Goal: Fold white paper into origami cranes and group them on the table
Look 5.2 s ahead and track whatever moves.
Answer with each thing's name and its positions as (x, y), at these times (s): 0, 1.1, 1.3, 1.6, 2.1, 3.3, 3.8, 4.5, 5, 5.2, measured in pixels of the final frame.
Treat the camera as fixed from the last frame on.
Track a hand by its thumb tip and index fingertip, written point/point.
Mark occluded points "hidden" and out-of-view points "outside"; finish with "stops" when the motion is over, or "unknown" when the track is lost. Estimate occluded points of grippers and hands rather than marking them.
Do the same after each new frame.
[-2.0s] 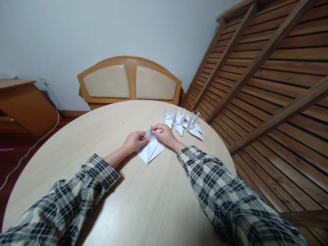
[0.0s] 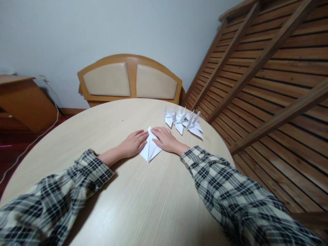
partly folded white origami paper: (150, 146) (150, 146) (151, 146) (150, 146) (150, 145) (148, 144) (158, 121) (151, 127) (148, 131) (148, 131)
left hand: (147, 142)/(150, 136) (149, 145)/(150, 134) (148, 149)/(151, 136) (146, 139)/(150, 136) (144, 139)/(150, 136) (138, 126)/(146, 128) (145, 138)/(145, 120) (146, 136)/(146, 142) (146, 137)/(144, 139) (146, 136)/(144, 139)
right hand: (153, 139)/(149, 132) (151, 141)/(149, 131) (152, 141)/(150, 131) (151, 141)/(149, 131) (154, 138)/(150, 130) (158, 134)/(153, 134) (158, 128)/(158, 129) (156, 133)/(155, 134) (154, 137)/(151, 134) (154, 136)/(151, 132)

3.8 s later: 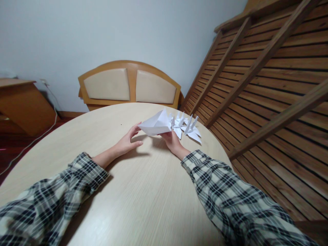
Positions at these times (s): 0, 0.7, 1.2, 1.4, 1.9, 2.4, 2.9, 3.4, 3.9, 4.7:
partly folded white origami paper: (156, 125) (150, 131) (146, 135) (146, 135) (147, 135) (148, 136) (147, 138) (148, 141) stops
left hand: (143, 141)/(144, 124) (145, 140)/(144, 145) (144, 140)/(143, 143) (144, 140)/(143, 143) (144, 139)/(143, 141) (144, 137)/(142, 141) (141, 135)/(140, 130) (142, 138)/(141, 132) (142, 139)/(143, 128) (142, 143)/(144, 129)
right hand: (156, 132)/(157, 132) (154, 137)/(153, 138) (153, 141)/(150, 138) (152, 139)/(150, 136) (151, 139)/(149, 140) (153, 136)/(152, 135) (151, 139)/(151, 136) (154, 138)/(153, 129) (156, 137)/(155, 133) (156, 138)/(154, 132)

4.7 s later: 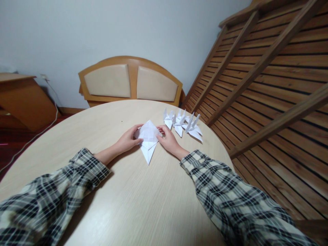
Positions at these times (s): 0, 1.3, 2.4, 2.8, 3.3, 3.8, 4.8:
left hand: (143, 140)/(145, 126) (140, 138)/(144, 126) (140, 138)/(144, 126) (141, 138)/(145, 127) (143, 140)/(145, 127) (141, 139)/(145, 128) (150, 148)/(152, 141)
right hand: (157, 136)/(155, 129) (157, 138)/(154, 129) (156, 138)/(154, 129) (156, 137)/(155, 129) (152, 141)/(152, 129) (156, 139)/(153, 130) (158, 134)/(155, 127)

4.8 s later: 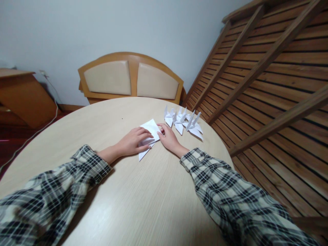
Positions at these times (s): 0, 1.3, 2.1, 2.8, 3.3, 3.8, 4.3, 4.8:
left hand: (150, 146)/(153, 139) (148, 141)/(147, 138) (147, 140)/(146, 141) (147, 140)/(146, 140) (150, 144)/(150, 145) (151, 145)/(150, 144) (145, 139)/(144, 140) (139, 137)/(145, 134)
right hand: (159, 132)/(156, 125) (161, 130)/(156, 130) (159, 134)/(154, 136) (159, 133)/(157, 133) (160, 133)/(158, 133) (158, 134)/(155, 131) (150, 141)/(149, 142) (158, 137)/(154, 134)

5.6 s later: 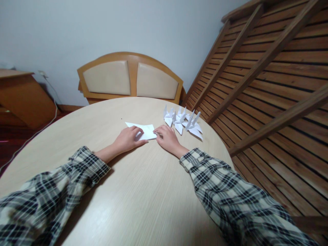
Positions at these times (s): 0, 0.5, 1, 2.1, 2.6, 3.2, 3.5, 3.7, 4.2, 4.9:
partly folded white origami paper: (143, 132) (144, 131) (147, 133) (146, 136) (147, 137) (147, 137) (148, 138) stops
left hand: (146, 140)/(142, 134) (143, 135)/(139, 137) (143, 133)/(142, 137) (145, 140)/(149, 135) (145, 141)/(151, 138) (147, 150)/(149, 141) (149, 154)/(150, 142) (148, 151)/(149, 141) (148, 149)/(152, 139) (151, 149)/(150, 141)

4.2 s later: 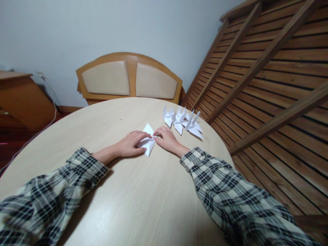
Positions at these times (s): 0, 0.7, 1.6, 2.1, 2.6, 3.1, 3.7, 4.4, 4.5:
left hand: (147, 150)/(151, 139) (150, 150)/(150, 141) (150, 154)/(153, 139) (150, 157)/(153, 137) (150, 157)/(152, 137) (150, 157)/(152, 138) (150, 157)/(153, 137) (147, 139)/(148, 136) (142, 133)/(143, 134)
right hand: (154, 137)/(153, 137) (153, 138)/(153, 137) (149, 146)/(146, 132) (147, 153)/(145, 132) (149, 146)/(146, 131) (154, 137)/(149, 129) (157, 134)/(150, 128) (150, 143)/(151, 139) (149, 143)/(150, 139)

